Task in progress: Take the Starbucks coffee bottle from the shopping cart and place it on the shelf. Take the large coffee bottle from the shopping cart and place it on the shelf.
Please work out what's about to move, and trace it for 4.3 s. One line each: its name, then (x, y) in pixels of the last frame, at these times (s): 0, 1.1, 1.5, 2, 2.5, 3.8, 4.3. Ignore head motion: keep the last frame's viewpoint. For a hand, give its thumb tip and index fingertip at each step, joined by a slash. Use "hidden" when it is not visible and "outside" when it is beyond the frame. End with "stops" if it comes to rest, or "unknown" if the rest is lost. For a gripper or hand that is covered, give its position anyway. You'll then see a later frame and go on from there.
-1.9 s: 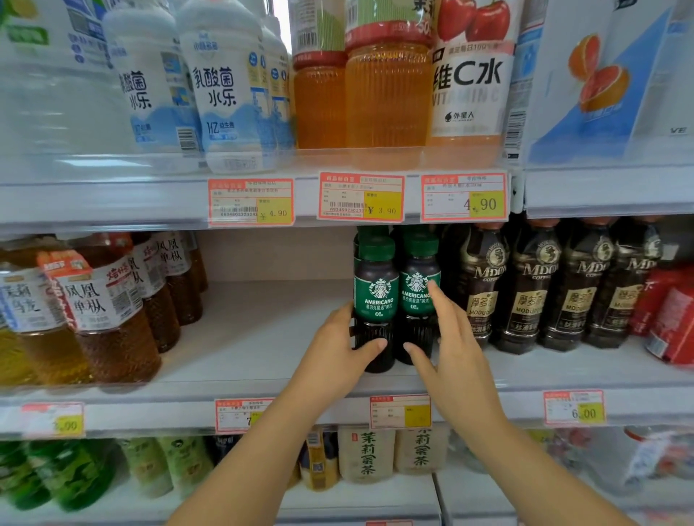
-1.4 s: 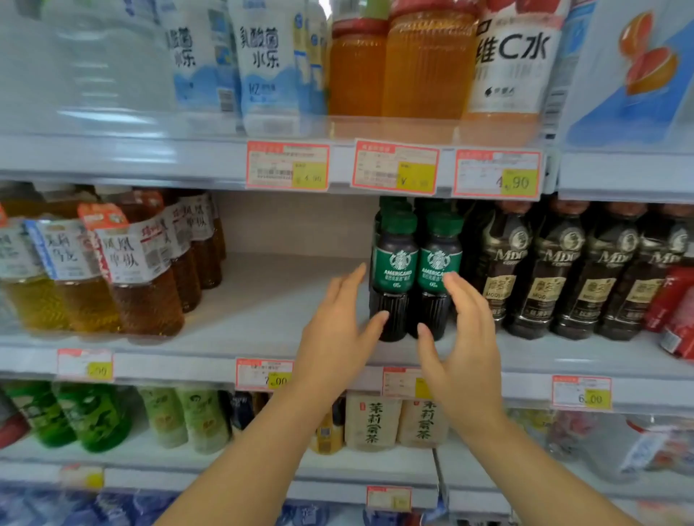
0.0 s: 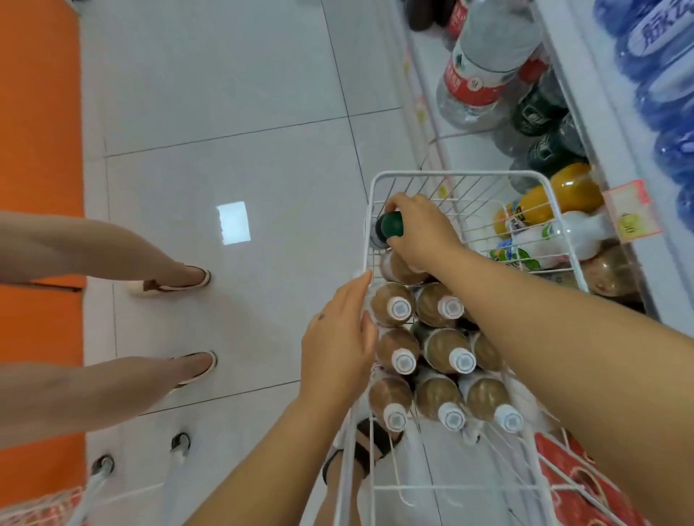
large latte bottle with white cap: (487, 352) hidden hidden hidden hidden (525, 364) outside

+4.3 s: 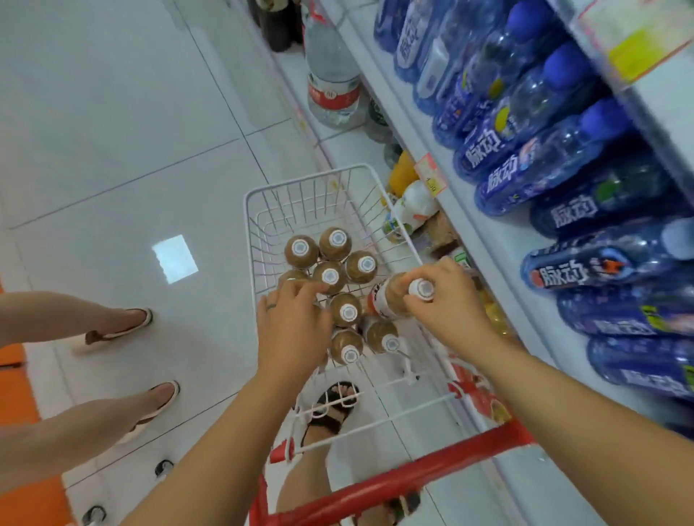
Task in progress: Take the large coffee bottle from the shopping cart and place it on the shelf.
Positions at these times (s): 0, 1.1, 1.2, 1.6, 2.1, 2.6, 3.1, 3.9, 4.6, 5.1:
large latte bottle with white cap: (345, 309) (345, 309) (345, 309) (345, 309) (345, 309) (345, 309) (345, 309) (345, 309) (341, 307) (332, 265)

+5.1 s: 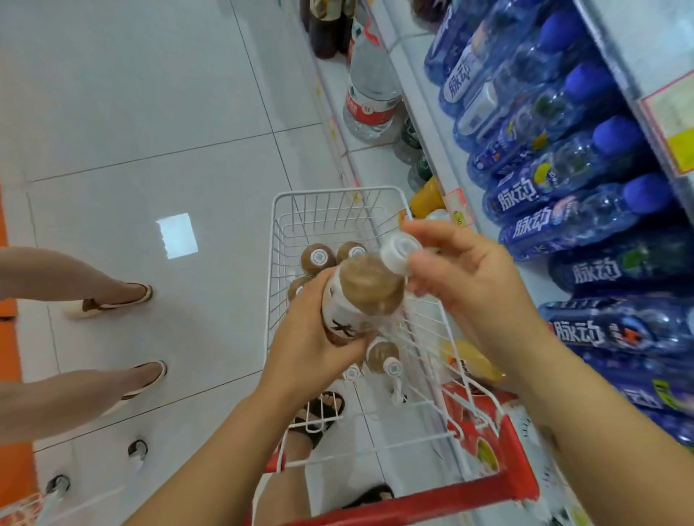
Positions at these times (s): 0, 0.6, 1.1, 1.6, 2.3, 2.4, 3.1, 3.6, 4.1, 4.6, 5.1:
large latte bottle with white cap: (363, 293) (297, 300) (617, 278) hidden hidden hidden hidden hidden hidden hidden hidden
large latte bottle with white cap: (373, 289) (371, 295) outside hidden hidden hidden hidden hidden hidden hidden hidden
left hand: (377, 334)/(358, 270) (325, 341)/(288, 299) (633, 414)/(583, 289) unknown
right hand: (405, 258)/(400, 225) (377, 298)/(375, 285) (665, 355)/outside unknown

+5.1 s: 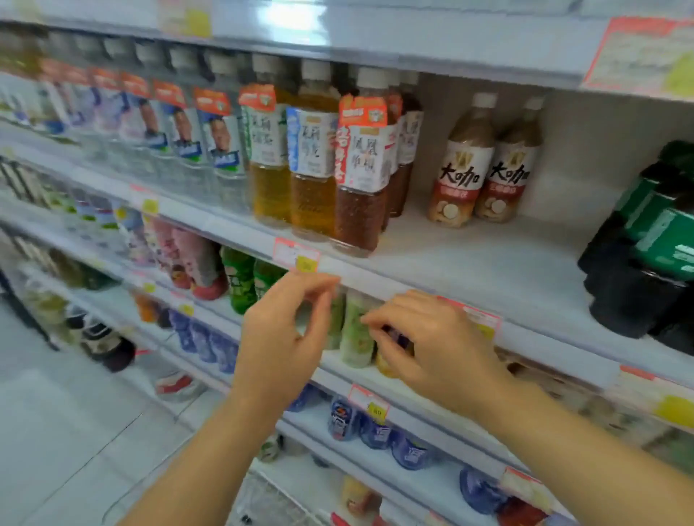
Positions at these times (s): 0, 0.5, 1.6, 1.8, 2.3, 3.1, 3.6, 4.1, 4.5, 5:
large latte bottle with white cap: hidden outside outside outside outside (260, 207) (481, 205) (446, 191) (443, 192) (450, 179)
large latte bottle with white cap: hidden (170, 516) (170, 516) (170, 516) outside (373, 286) (580, 233) (525, 209) (506, 194) (502, 190)
left hand: (327, 289)/(337, 276) outside outside/(120, 517) outside outside (340, 254)/(232, 170) (501, 251)/(468, 166) (479, 216)/(428, 160) (459, 235)/(422, 164) (451, 227)/(419, 156)
right hand: (372, 331)/(360, 324) outside outside/(111, 511) (141, 487)/(139, 482) outside (379, 278)/(411, 261) (553, 215)/(577, 189) (490, 227)/(532, 198) (468, 219)/(502, 206) (474, 272)/(497, 249)

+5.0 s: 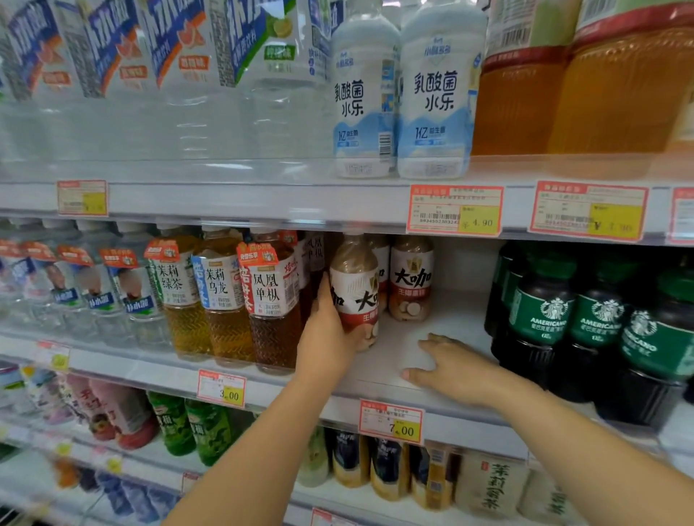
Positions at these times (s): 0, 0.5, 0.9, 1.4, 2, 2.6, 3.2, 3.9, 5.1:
large latte bottle with white cap: (355, 287) (361, 284) (364, 289) (363, 280) hidden hidden hidden (371, 268) (371, 268)
large latte bottle with white cap: outside outside outside outside outside outside outside (245, 488) (424, 318)
large latte bottle with white cap: outside outside outside outside outside outside outside outside (353, 327)
left hand: (369, 325)/(327, 267) (387, 321)/(334, 273) (381, 318)/(347, 270) (392, 318)/(341, 258) outside outside outside (146, 521)/(132, 519) (355, 260)/(338, 267)
right hand: (398, 364)/(418, 331) (395, 363)/(415, 329) (396, 366)/(414, 331) (399, 362)/(417, 330) outside outside outside (257, 465)/(248, 448) (417, 279)/(445, 239)

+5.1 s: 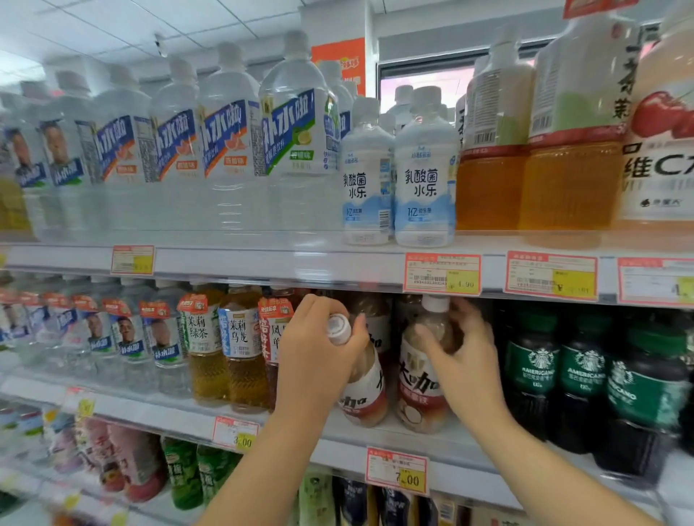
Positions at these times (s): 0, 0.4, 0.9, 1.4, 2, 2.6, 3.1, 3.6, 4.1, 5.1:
large latte bottle with white cap: (424, 367) (417, 354) (421, 347) (413, 341) stops
large latte bottle with white cap: (359, 374) (366, 358) (370, 357) (358, 356) stops
large latte bottle with white cap: outside outside outside outside outside outside outside outside outside (442, 389)
large latte bottle with white cap: outside outside outside outside outside outside outside outside outside (363, 452)
left hand: (360, 314)/(346, 320) (385, 305)/(365, 291) (397, 390)/(357, 328) (388, 403)/(338, 331) (345, 400)/(322, 346) outside outside outside outside (369, 384)/(358, 386)
right hand: (416, 330)/(440, 294) (394, 367)/(431, 319) (401, 379)/(429, 354) (396, 379)/(421, 349) (386, 385)/(395, 345) outside outside outside outside (432, 371)/(436, 352)

